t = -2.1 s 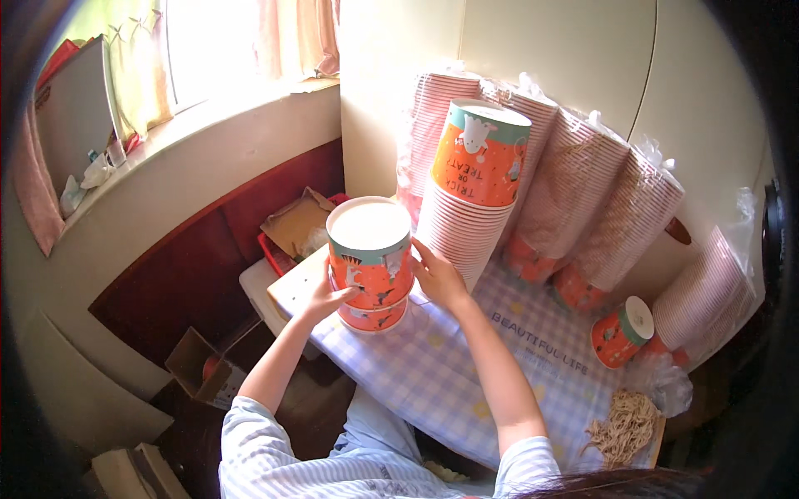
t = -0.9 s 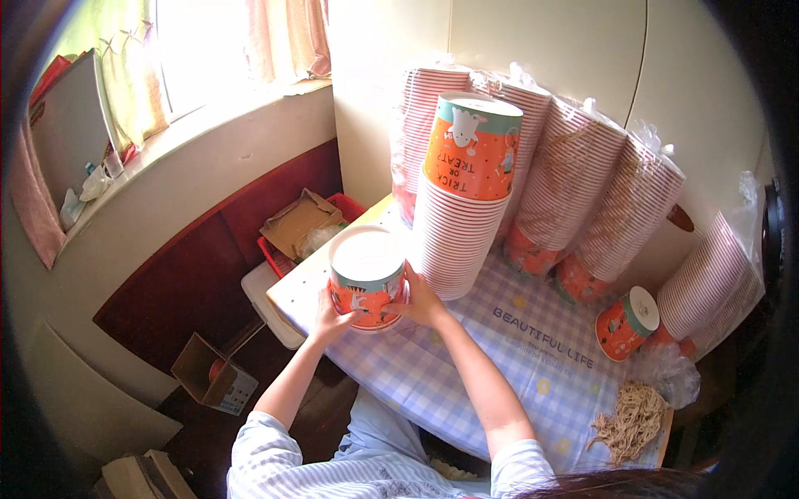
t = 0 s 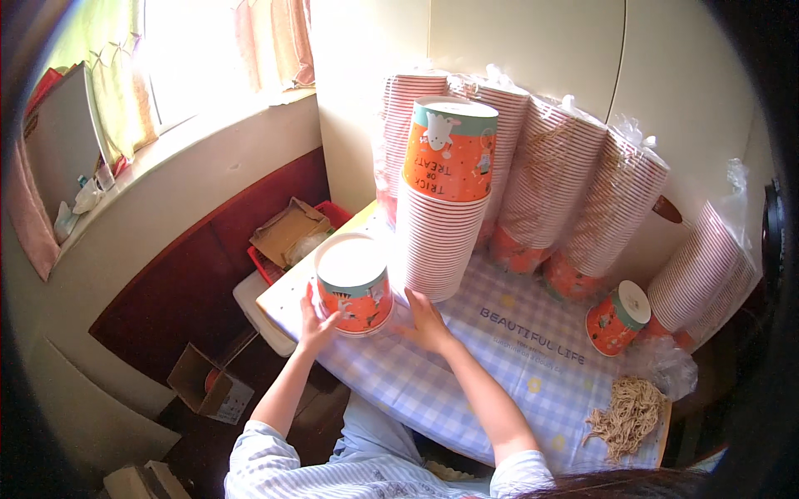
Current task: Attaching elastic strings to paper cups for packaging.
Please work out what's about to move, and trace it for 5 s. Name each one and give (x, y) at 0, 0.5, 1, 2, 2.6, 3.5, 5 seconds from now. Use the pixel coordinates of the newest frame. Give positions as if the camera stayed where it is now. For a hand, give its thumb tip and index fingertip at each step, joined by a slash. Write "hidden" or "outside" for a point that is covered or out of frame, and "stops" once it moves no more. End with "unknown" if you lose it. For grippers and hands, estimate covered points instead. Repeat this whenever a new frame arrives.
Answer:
orange Halloween paper cup: (451, 151) (451, 151) (456, 150) (528, 305) (521, 318) stops
left hand: (341, 312)/(306, 284) (422, 179)/(397, 127) (462, 137)/(436, 116) (499, 274)/(496, 261) (478, 316)/(476, 294) (488, 341)/(504, 336) (480, 332)/(485, 312)
right hand: (393, 329)/(409, 288) (463, 383)/(475, 361) (466, 382)/(473, 366) (531, 356)/(546, 334) (538, 352)/(532, 356) (542, 353)/(544, 345) (588, 380)/(598, 376)

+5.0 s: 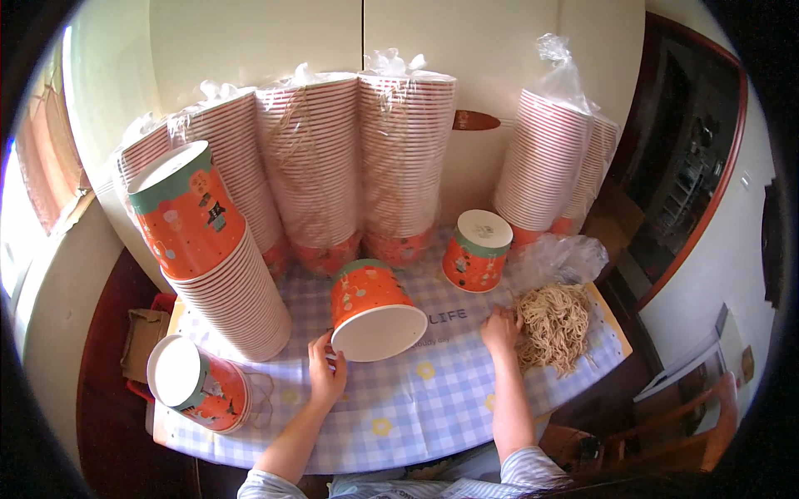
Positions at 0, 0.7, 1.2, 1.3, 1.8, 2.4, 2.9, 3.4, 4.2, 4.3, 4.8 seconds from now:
orange Halloween paper cup: (375, 311) (375, 311) (368, 313) (375, 313) (378, 313) (379, 311) (353, 312) (376, 308) stops
beige elastic string: hidden (489, 321) (474, 322) (476, 325) (470, 322) (471, 326) (449, 343) (450, 354) stops
left hand: (339, 353)/(329, 334) (338, 353)/(330, 337) (335, 352)/(322, 335) (336, 351)/(323, 334) (339, 355)/(324, 335) (376, 370)/(375, 354) (396, 357)/(388, 339) (393, 361)/(389, 350) stops
right hand: (486, 320)/(494, 309) (441, 338)/(460, 319) (453, 334)/(451, 326) (466, 337)/(465, 329) (437, 350)/(439, 347) (442, 331)/(443, 331) (406, 352)/(406, 351) stops

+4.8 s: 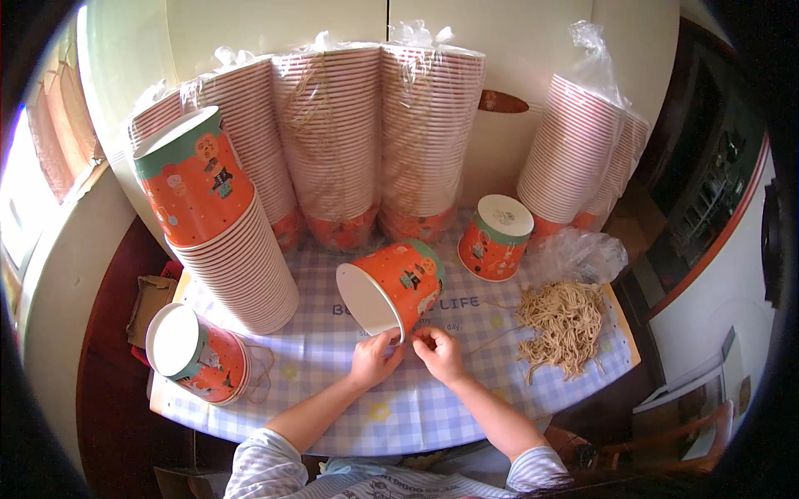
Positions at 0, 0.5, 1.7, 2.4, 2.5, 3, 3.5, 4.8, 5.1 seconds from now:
orange Halloween paper cup: (388, 289) (392, 291) (358, 308) stops
beige elastic string: (459, 343) (456, 343) (409, 308) (419, 310) (426, 305) (462, 310) (432, 303) (407, 303) (412, 302)
left hand: (401, 347)/(398, 333) (399, 343)/(402, 335) (389, 318)/(386, 314) (405, 318)/(406, 324) (403, 318)/(404, 322) (399, 308)/(401, 310) (415, 323)/(418, 309) (407, 319)/(411, 321) (400, 308)/(401, 310)
right hand: (414, 338)/(415, 336) (413, 340)/(414, 336) (408, 307)/(401, 298) (419, 314)/(416, 304) (435, 309)/(430, 297) (506, 292)/(501, 280) (463, 304)/(448, 305) (420, 315)/(415, 303) (427, 309)/(427, 303)

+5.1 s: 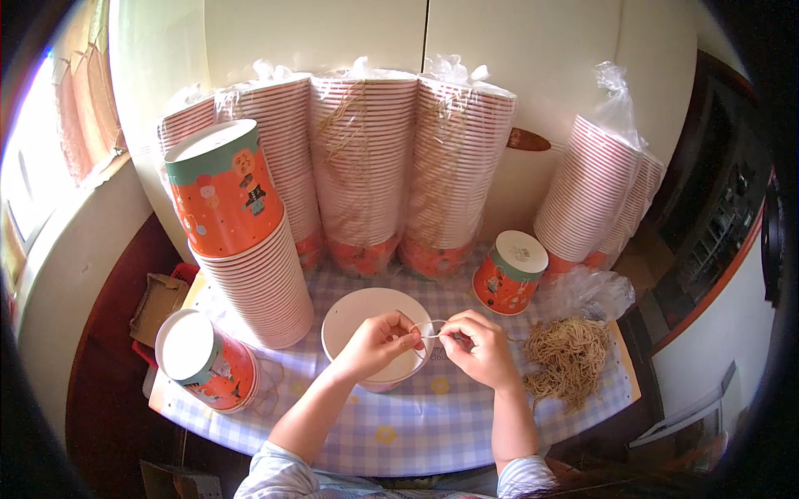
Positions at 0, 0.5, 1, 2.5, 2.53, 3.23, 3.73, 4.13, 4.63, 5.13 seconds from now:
beige elastic string: (431, 331) (420, 343) (420, 340) (424, 338) (424, 338) (425, 341) (427, 345) (429, 349) (427, 348) (430, 343)
right hand: (444, 339)/(445, 333) (425, 372)/(428, 367) (423, 348)/(425, 339) (429, 338)/(432, 333) (429, 338)/(432, 333) (430, 338)/(431, 334) (435, 349)/(436, 338) (433, 356)/(434, 340) (430, 349)/(432, 342) (440, 340)/(441, 336)

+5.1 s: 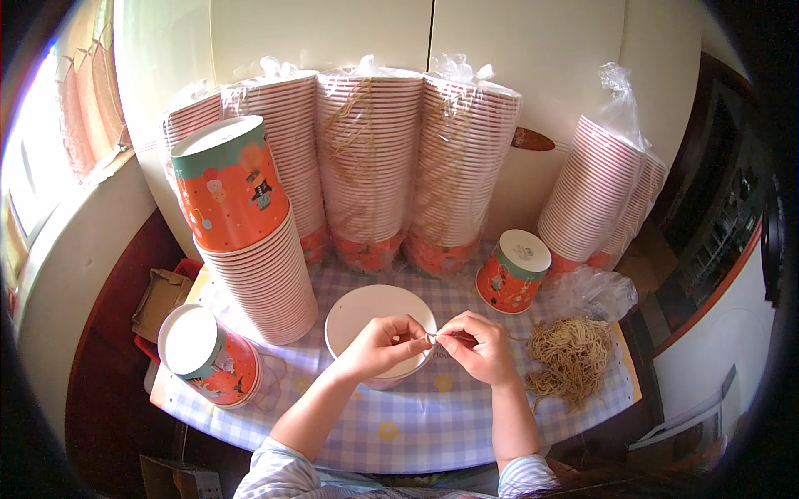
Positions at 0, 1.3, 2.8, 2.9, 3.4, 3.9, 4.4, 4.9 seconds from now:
orange Halloween paper cup: (380, 333) (380, 333) (380, 333) (380, 333) (380, 333) (377, 337) (392, 304) (394, 289)
beige elastic string: (432, 339) (427, 342) (427, 337) (426, 338) (428, 347) (435, 345) (431, 346) (402, 343)
left hand: (427, 343)/(426, 343) (420, 345)/(419, 342) (417, 332)/(414, 330) (416, 332)/(413, 330) (420, 336)/(417, 332) (423, 369)/(411, 355) (393, 341)/(395, 336) (391, 346)/(387, 345)
right hand: (441, 337)/(443, 332) (433, 341)/(436, 337) (438, 341)/(441, 339) (438, 341)/(441, 340) (436, 348)/(437, 346) (448, 344)/(449, 343) (447, 350)/(448, 347) (418, 361)/(424, 352)

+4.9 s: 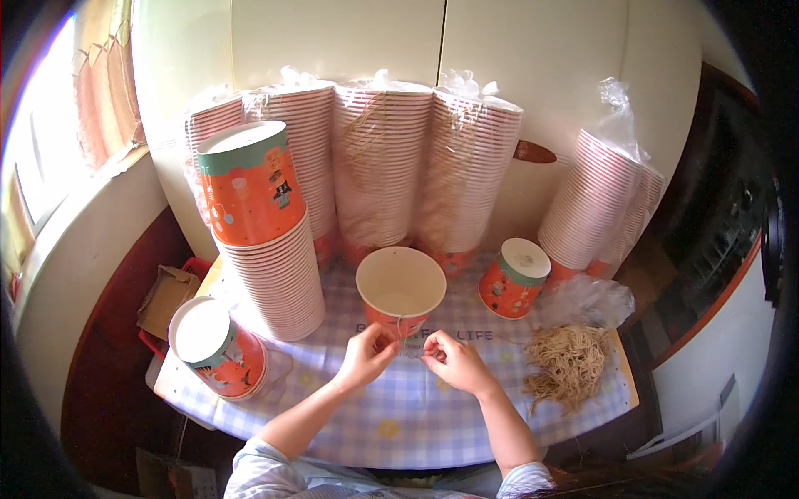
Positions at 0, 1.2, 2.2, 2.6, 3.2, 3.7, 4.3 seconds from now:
beige elastic string: (407, 341) (409, 355) (413, 355) (415, 357) (422, 389) (422, 406) (425, 391)
left hand: (397, 343)/(393, 342) (409, 388)/(415, 388) (417, 402)/(423, 409) (418, 406)/(423, 412) (426, 455)/(428, 456) (426, 479)/(423, 479) (429, 461)/(429, 463)
right hand: (422, 358)/(428, 349) (412, 380)/(409, 378) (417, 384)/(414, 387) (418, 383)/(412, 385) (423, 378)/(418, 377) (415, 354)/(413, 352) (420, 327)/(414, 327)

